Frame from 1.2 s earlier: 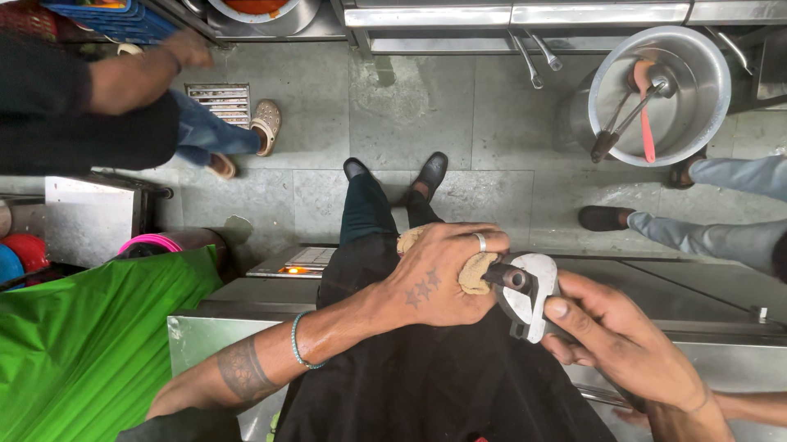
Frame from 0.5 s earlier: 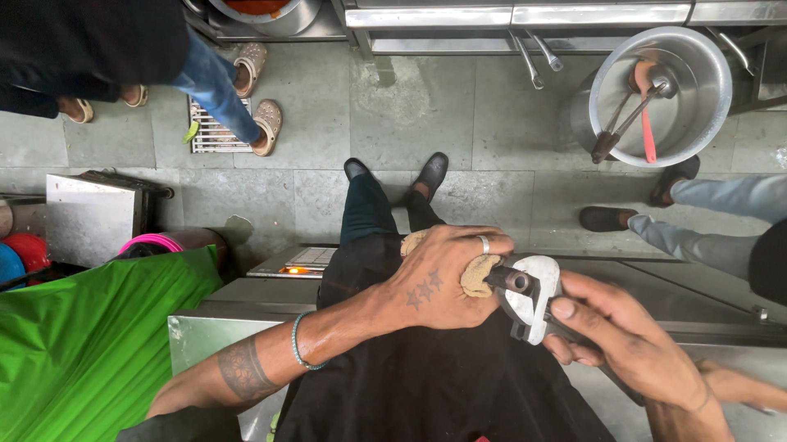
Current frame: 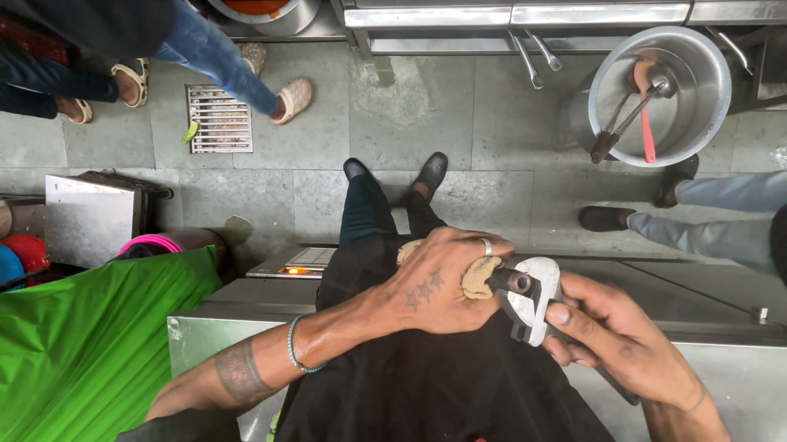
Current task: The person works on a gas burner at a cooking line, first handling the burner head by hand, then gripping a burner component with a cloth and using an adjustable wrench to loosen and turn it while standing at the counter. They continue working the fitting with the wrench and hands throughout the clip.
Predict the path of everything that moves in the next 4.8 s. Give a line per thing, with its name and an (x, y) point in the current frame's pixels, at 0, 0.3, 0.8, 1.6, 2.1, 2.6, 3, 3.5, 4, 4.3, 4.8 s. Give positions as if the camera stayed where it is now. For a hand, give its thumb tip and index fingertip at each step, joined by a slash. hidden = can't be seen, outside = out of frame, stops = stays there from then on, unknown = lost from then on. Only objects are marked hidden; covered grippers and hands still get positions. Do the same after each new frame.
steel adjustable wrench: (545, 308) (543, 313) (542, 295) (535, 261) (500, 218) (527, 198) (522, 187) (556, 165) (547, 177) (597, 165) (659, 209)
beige cloth with red stripe: (478, 277) (477, 285) (447, 327) (445, 343) (466, 345) (430, 271) (484, 349) (437, 260) (533, 370) (490, 361) (485, 364)
dark metal burner pipe fitting: (512, 281) (511, 287) (484, 266) (489, 267) (463, 220) (440, 179) (444, 177) (449, 175) (508, 239) (554, 290) (554, 293)
left hand: (496, 291)/(509, 258) (508, 306)/(495, 294) (498, 300)/(489, 303) (514, 308)/(495, 308) (537, 328)/(543, 312) (469, 211)/(454, 229) (555, 328)/(551, 309) (472, 206)/(458, 219) (628, 349)/(598, 352) (576, 340)/(553, 339) (585, 343)/(545, 341)
right hand: (552, 307)/(534, 314) (559, 319)/(529, 301) (539, 337)/(531, 273) (530, 277)/(510, 236) (495, 175)/(498, 171) (564, 222)/(587, 201) (489, 144)/(488, 134) (617, 175)/(629, 153) (443, 122)/(492, 111) (528, 55)/(610, 57) (716, 64)/(769, 85)

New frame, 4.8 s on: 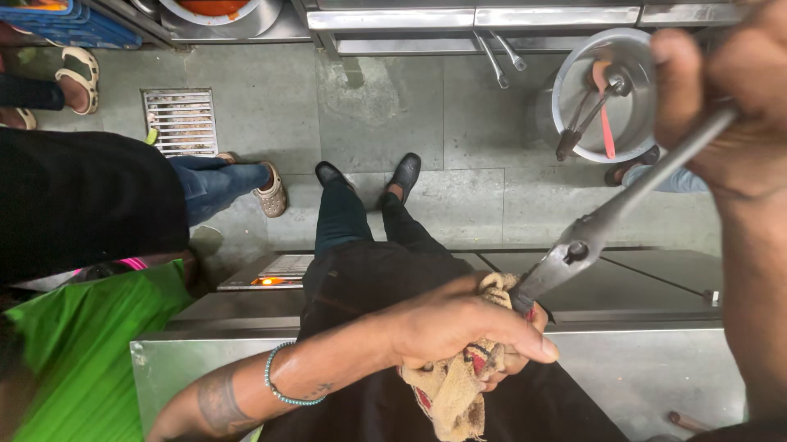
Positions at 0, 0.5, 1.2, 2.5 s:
steel adjustable wrench: (615, 211) (599, 244) (606, 299) (594, 257)
beige cloth with red stripe: (457, 374) (444, 380) (384, 283) (471, 395)
dark metal burner pipe fitting: (520, 301) (512, 305) (536, 315) (550, 351)
left hand: (550, 349)/(513, 349) (536, 353)/(502, 361) (503, 346)/(470, 325) (548, 436)/(508, 422)
right hand: (658, 75)/(704, 95) (623, 245)/(617, 220) (608, 296)/(629, 313) (606, 370)/(565, 290)

